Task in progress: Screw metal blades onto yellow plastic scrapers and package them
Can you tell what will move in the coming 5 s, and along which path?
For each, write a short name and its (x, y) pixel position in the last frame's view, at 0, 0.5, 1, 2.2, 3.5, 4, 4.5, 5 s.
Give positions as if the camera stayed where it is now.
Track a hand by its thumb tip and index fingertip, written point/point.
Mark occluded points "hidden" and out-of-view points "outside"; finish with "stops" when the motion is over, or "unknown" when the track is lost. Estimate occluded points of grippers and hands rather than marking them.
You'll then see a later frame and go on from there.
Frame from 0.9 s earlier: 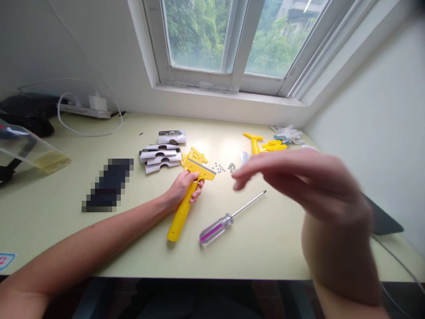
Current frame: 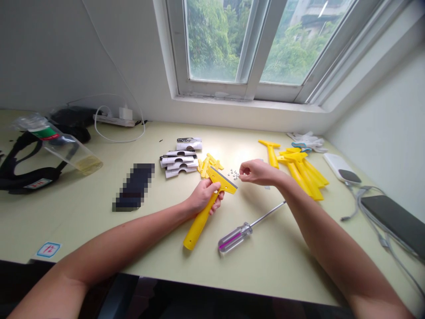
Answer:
yellow plastic scraper with metal blade: (207, 206) (209, 210) (210, 205) (219, 185) (206, 195) (208, 199) stops
left hand: (224, 183)/(222, 188) (231, 189)/(227, 197) (233, 188)/(230, 196) (217, 187)/(228, 181) (222, 174)/(220, 170) (224, 177)/(221, 173) (226, 180)/(223, 177) (226, 183)/(220, 176)
right hand: (243, 178)/(244, 179) (225, 182)/(226, 182) (225, 180)/(222, 176) (231, 172)/(228, 171) (253, 180)/(252, 182) (246, 180)/(246, 182) (238, 183)/(236, 185) (233, 180)/(239, 180)

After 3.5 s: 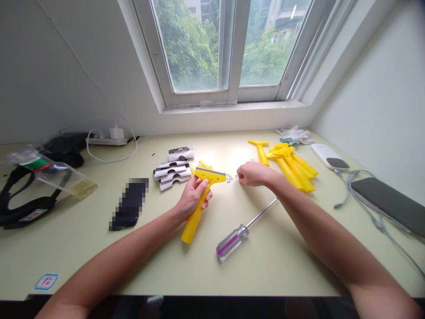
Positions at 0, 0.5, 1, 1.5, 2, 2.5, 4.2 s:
left hand: (211, 180)/(210, 177) (213, 183)/(212, 179) (215, 186)/(214, 183) (215, 188)/(211, 182) (214, 188)/(210, 182) (213, 187)/(208, 181) (211, 187)/(205, 180)
right hand: (245, 181)/(244, 183) (236, 182)/(237, 184) (228, 187)/(227, 189) (224, 185)/(229, 184) (221, 184)/(226, 183) (231, 255)/(226, 251) unknown

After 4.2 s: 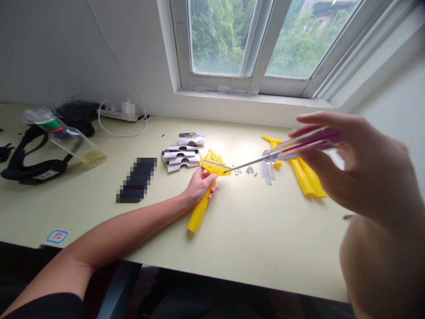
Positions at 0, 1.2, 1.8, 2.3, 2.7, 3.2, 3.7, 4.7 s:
yellow plastic scraper with metal blade: (205, 195) (204, 195) (205, 196) (205, 196) (204, 196) (205, 196) (205, 195) (210, 173)
screwdriver with clear purple handle: hidden (270, 158) (277, 155) (277, 152) (273, 155) (274, 157) (274, 155) (237, 200)
left hand: (222, 175)/(215, 168) (218, 173)/(212, 169) (219, 173)/(212, 169) (219, 172)/(213, 167) (219, 172)/(212, 167) (220, 172)/(213, 167) (220, 172)/(213, 166) (216, 156)/(207, 151)

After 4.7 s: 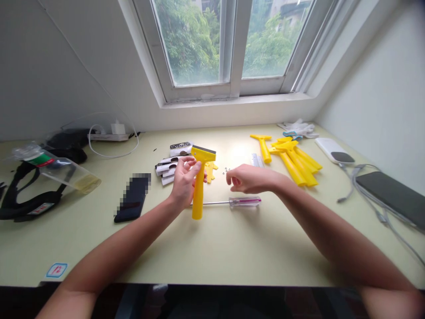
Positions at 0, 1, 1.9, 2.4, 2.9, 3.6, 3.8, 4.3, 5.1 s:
yellow plastic scraper with metal blade: (200, 181) (203, 190) (201, 196) (202, 187) (201, 190) (203, 189) (202, 190) stops
left hand: (202, 163)/(195, 160) (212, 172)/(207, 166) (216, 174)/(214, 171) (216, 182)/(221, 167) (214, 173)/(215, 163) (212, 173)/(213, 163) (213, 175)/(214, 164) (213, 176)/(216, 165) (214, 178)/(217, 167)
right hand: (235, 189)/(232, 186) (229, 163)/(229, 163) (216, 174)/(214, 166) (220, 160)/(217, 161) (252, 171)/(248, 171) (249, 170)/(248, 171) (234, 162)/(233, 163) (223, 165)/(221, 166) (222, 166)/(224, 158)

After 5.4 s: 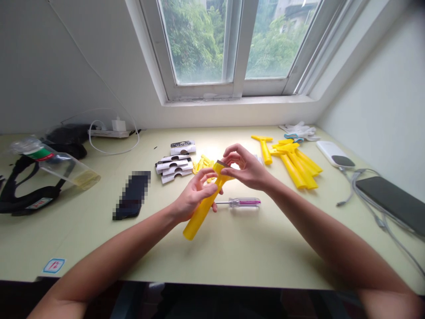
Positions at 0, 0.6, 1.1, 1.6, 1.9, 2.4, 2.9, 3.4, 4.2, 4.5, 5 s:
yellow plastic scraper with metal blade: (206, 200) (198, 198) (192, 194) (192, 196) (192, 197) (191, 197) (189, 195) (190, 197) stops
screwdriver with clear purple handle: (232, 203) (232, 203) (242, 193) (264, 153) (255, 157) (251, 159) (239, 155) (238, 153) (236, 156) (238, 156) (240, 153)
left hand: (218, 187)/(218, 173) (208, 188)/(204, 175) (200, 181)/(196, 169) (201, 182)/(196, 171) (201, 183)/(197, 171) (200, 182)/(193, 172) (197, 179)/(190, 170) (198, 180)/(190, 172) (200, 180)/(190, 173) stops
right hand: (222, 172)/(226, 160) (221, 181)/(219, 169) (256, 194)/(258, 189) (285, 158)/(272, 145) (275, 161)/(263, 149) (260, 155)/(267, 149) (260, 146)/(260, 133) (261, 148)/(262, 132) (257, 152)/(259, 130) stops

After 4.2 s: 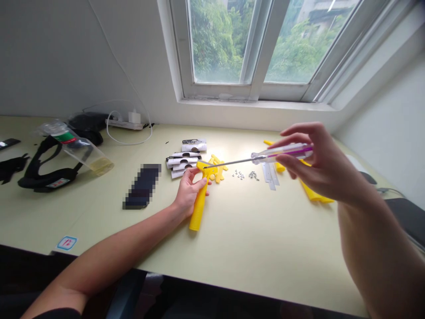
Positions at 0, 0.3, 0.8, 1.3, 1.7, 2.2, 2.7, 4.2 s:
yellow plastic scraper with metal blade: (200, 195) (201, 196) (202, 196) (202, 196) (202, 196) (201, 195) (202, 195) (209, 172)
screwdriver with clear purple handle: (258, 159) (259, 158) (262, 156) (262, 157) (262, 160) (277, 158) (252, 196) (247, 216)
left hand: (211, 179)/(202, 171) (212, 179)/(203, 172) (213, 180)/(204, 172) (213, 180)/(205, 169) (214, 180)/(205, 170) (212, 179)/(205, 169) (212, 179)/(206, 168) (212, 178)/(221, 172)
right hand: (278, 157)/(282, 135) (278, 154)/(281, 135) (280, 155)/(280, 132) (278, 157)/(278, 138) (278, 161)/(278, 147) (302, 141)/(305, 147) (264, 190)/(264, 185) (227, 175)/(221, 175)

